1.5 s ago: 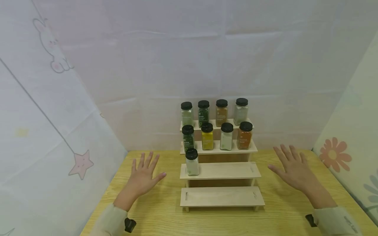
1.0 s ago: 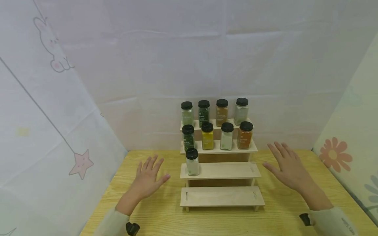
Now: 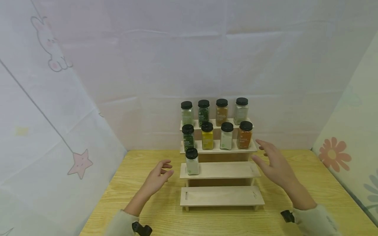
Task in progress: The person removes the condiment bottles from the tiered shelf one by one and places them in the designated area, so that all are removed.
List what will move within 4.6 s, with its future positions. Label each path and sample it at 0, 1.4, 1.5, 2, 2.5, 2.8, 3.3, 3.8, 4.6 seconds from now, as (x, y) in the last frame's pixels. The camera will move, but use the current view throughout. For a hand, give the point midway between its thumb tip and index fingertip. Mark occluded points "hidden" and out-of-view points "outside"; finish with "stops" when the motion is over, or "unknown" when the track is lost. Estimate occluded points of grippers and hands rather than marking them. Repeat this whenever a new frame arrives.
left hand: (168, 165) (177, 165) stops
right hand: (249, 148) (225, 151) (223, 152) (214, 153) (206, 154) (201, 154) (194, 154) (188, 154) (184, 155)

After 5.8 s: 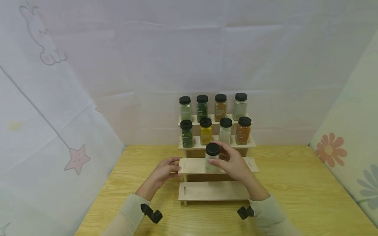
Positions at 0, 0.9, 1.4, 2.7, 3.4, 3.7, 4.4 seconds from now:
white spice jar with black lid: (213, 158) (254, 155) (266, 155) (274, 163) (271, 166) (270, 166) (267, 165)
right hand: (205, 152) (249, 147) (261, 147) (269, 156) (266, 160) (265, 160) (262, 159)

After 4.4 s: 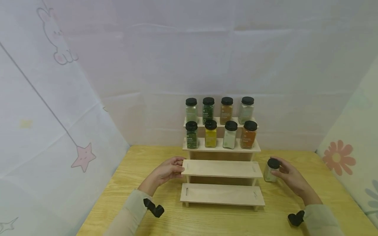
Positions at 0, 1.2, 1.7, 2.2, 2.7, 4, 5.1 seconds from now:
right hand: (266, 163) (268, 161) (270, 150) (264, 139) (257, 132) (248, 128) (242, 128)

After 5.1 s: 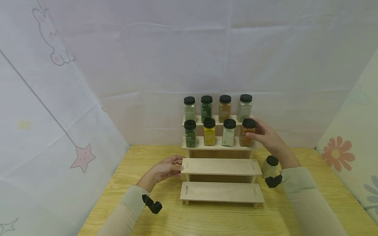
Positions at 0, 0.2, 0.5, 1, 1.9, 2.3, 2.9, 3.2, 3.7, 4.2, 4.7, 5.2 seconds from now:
orange spice jar with black lid: (247, 132) (247, 132) (247, 132) (251, 132) (269, 136) (277, 139) (285, 144) (287, 147) (290, 151) (291, 156) (290, 161) (290, 164)
right hand: (241, 126) (241, 126) (241, 126) (245, 126) (264, 130) (271, 133) (280, 139) (282, 141) (285, 146) (287, 150) (287, 155) (286, 157)

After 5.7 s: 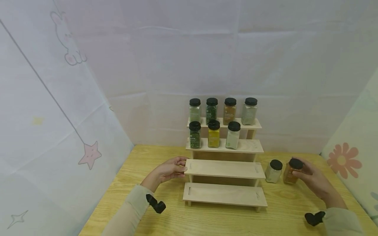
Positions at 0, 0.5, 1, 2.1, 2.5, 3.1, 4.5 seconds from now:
right hand: (287, 165) (287, 166) (288, 167) (290, 145) (280, 140) (264, 135) (241, 130)

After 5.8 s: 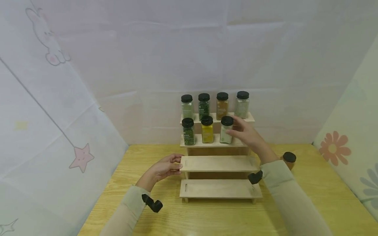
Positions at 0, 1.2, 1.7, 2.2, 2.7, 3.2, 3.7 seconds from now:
white spice jar with black lid: (226, 130) (228, 131) (236, 129) (247, 131) (260, 133) (273, 137) (283, 142)
right hand: (222, 124) (222, 124) (230, 123) (242, 124) (255, 128) (266, 131) (279, 134)

